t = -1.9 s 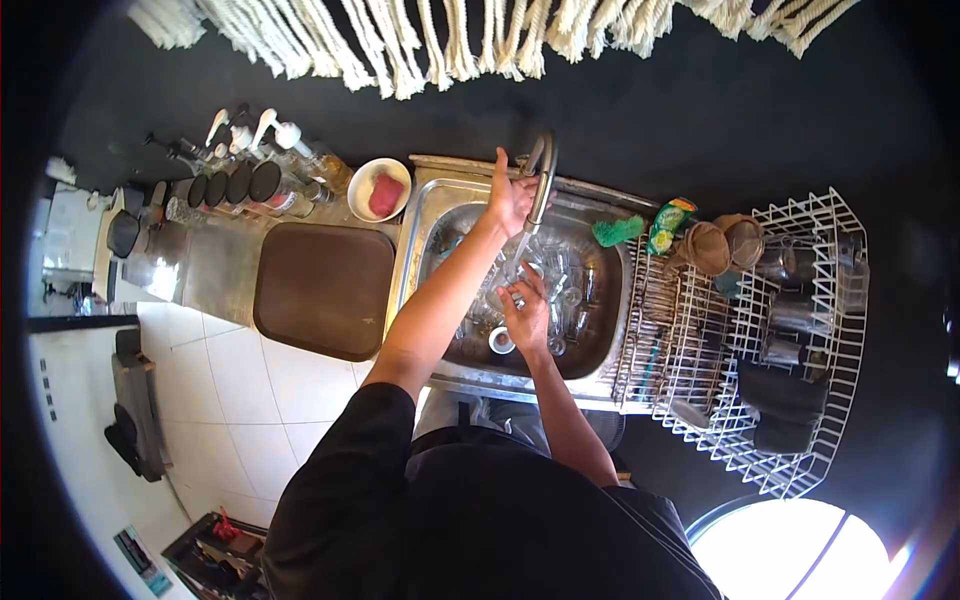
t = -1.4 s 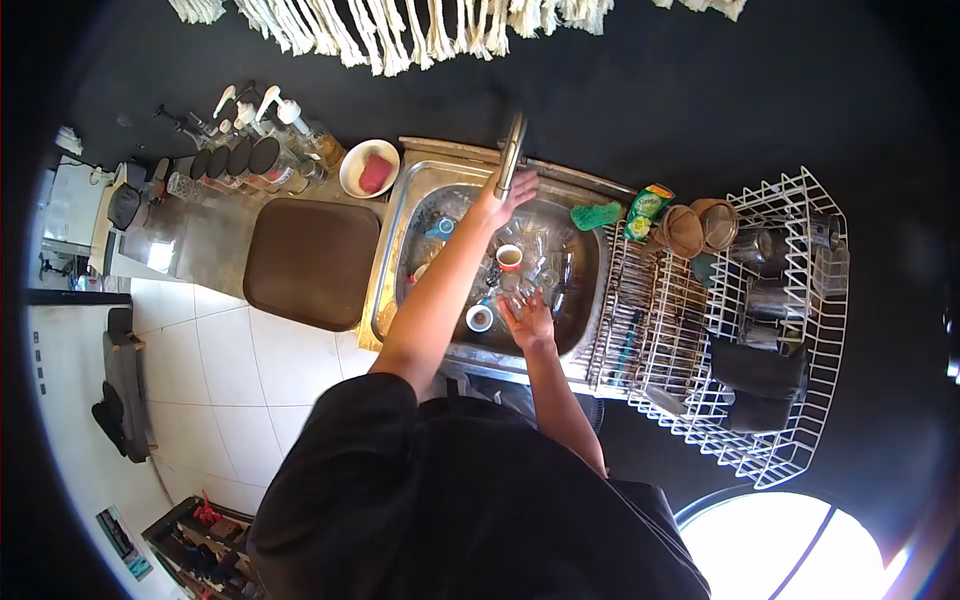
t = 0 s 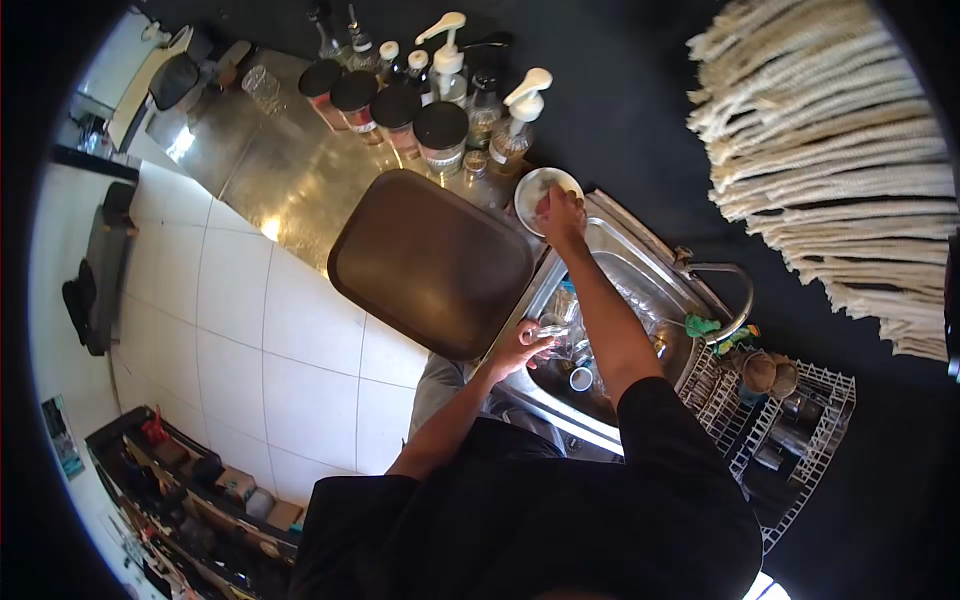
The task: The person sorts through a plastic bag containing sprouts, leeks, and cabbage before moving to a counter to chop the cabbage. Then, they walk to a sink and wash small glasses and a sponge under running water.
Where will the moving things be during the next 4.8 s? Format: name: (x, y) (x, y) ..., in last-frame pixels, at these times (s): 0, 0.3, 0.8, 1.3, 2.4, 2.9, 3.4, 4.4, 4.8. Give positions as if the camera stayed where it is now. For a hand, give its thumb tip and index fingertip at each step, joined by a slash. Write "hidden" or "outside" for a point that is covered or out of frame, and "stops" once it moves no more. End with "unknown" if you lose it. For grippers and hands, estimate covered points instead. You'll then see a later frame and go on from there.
pink sponge: (546, 204) (573, 190) (568, 188) (567, 188) (663, 382) (664, 374) (665, 376) (686, 383) (688, 385)
small clear glass: (549, 336) (549, 335) (551, 334) (549, 335) (664, 379) (670, 379) (675, 379) (678, 373) (691, 382)
left hand: (548, 336)/(544, 332) (552, 342)/(545, 333) (553, 339)/(544, 329) (552, 342)/(544, 332) (676, 364)/(668, 367) (659, 345)/(659, 355) (683, 365)/(676, 362) (689, 359)/(686, 356) (704, 363)/(699, 367)
right hand: (539, 217)/(552, 188) (567, 187)/(576, 175) (572, 172)/(568, 183) (567, 173)/(562, 185) (683, 373)/(663, 373) (683, 369)/(666, 367) (685, 368)/(675, 363) (688, 399)/(688, 380) (690, 403)/(694, 385)

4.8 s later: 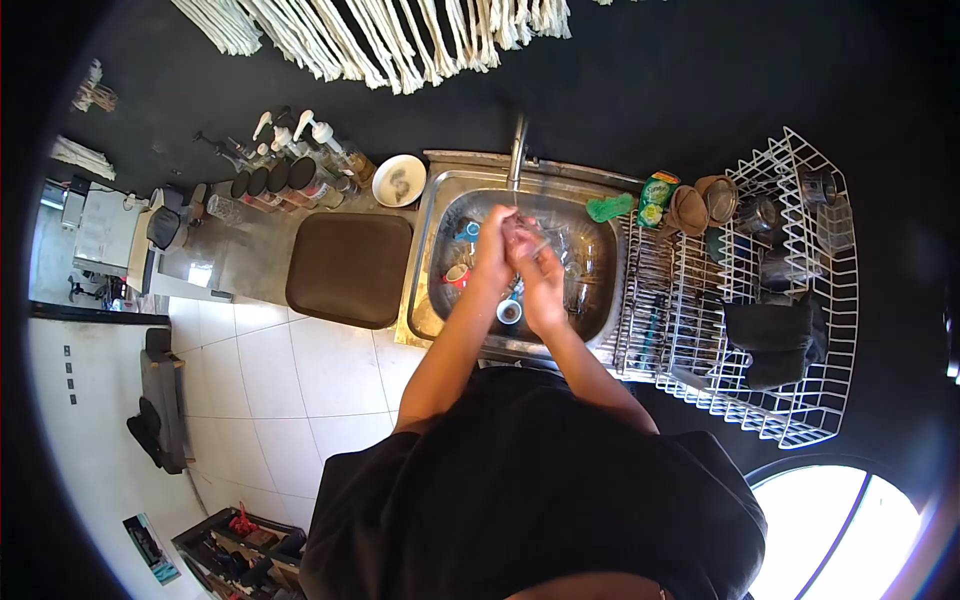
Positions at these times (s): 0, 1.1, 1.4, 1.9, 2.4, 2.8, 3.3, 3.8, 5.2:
pink sponge: (518, 238) (507, 235) (504, 236) (528, 245) (522, 259) (522, 273) (536, 271) (513, 260) (481, 274)
small clear glass: (518, 234) (509, 241) (505, 229) (530, 237) (524, 246) (517, 255) (519, 264) (512, 258) (444, 260)
left hand: (510, 206)/(521, 216) (492, 209)/(506, 213) (491, 203)/(502, 208) (518, 216)/(525, 218) (527, 229)/(524, 214) (532, 242)/(532, 237) (506, 232)/(514, 233) (505, 230)/(529, 244) (430, 245)/(444, 249)
right hand: (519, 251)/(519, 233) (529, 250)/(512, 232) (507, 255)/(504, 241) (528, 250)/(531, 239) (544, 256)/(531, 244) (545, 259)/(533, 247) (536, 261)/(533, 255) (525, 269)/(527, 251) (474, 258)/(486, 254)

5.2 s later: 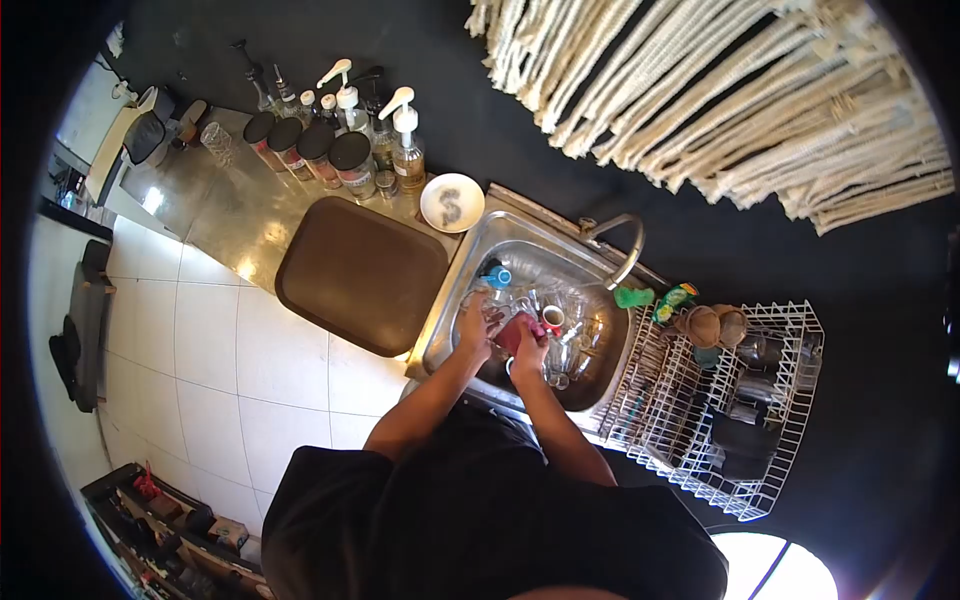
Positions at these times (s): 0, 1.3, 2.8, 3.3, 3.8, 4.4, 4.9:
pink sponge: (516, 333) (458, 206) stops
small clear glass: (489, 312) (540, 286) (554, 301) (540, 302) (549, 301) hidden hidden
left hand: (480, 292)/(489, 299) (534, 260)/(541, 273) (556, 280)/(550, 294) (545, 284)/(538, 303) (560, 297)/(546, 302) (522, 343)/(529, 320) (499, 345)/(503, 319)
right hand: (519, 318)/(528, 315) (607, 247)/(602, 250) (557, 299)/(555, 297) (543, 306)/(543, 298) (544, 317)/(544, 312) (535, 357)/(552, 357) (520, 351)/(543, 346)

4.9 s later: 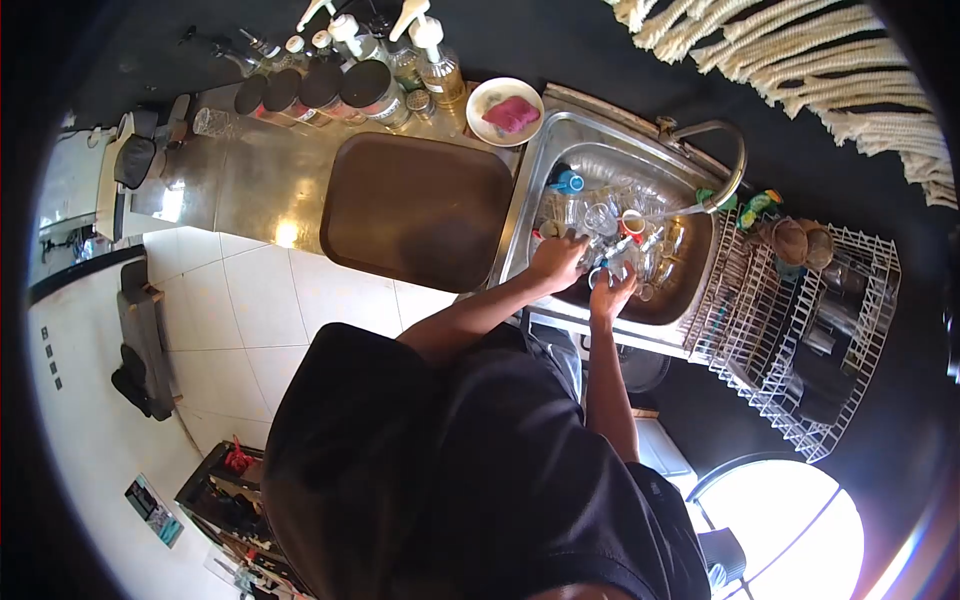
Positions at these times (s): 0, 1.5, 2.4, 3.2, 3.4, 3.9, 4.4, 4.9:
pink sponge: (510, 114) (510, 114) (510, 114) (528, 103) (557, 110) (640, 257) (640, 247) (645, 256)
small clear glass: hidden (606, 220) (591, 232) (552, 241) (556, 243) (603, 260) (645, 252) (650, 256)
left hand: (583, 268)/(584, 238) (609, 230)/(602, 217) (603, 236)/(599, 235) (579, 272)/(566, 244) (575, 261)/(573, 241) (605, 282)/(602, 236) (635, 283)/(631, 236) (638, 269)/(630, 218)
right hand: (604, 269)/(627, 261) (596, 272)/(610, 262) (613, 232)/(613, 229) (523, 94)/(525, 88) (573, 113)/(559, 95) (631, 255)/(627, 246) (639, 242)/(638, 230) (643, 250)/(641, 244)

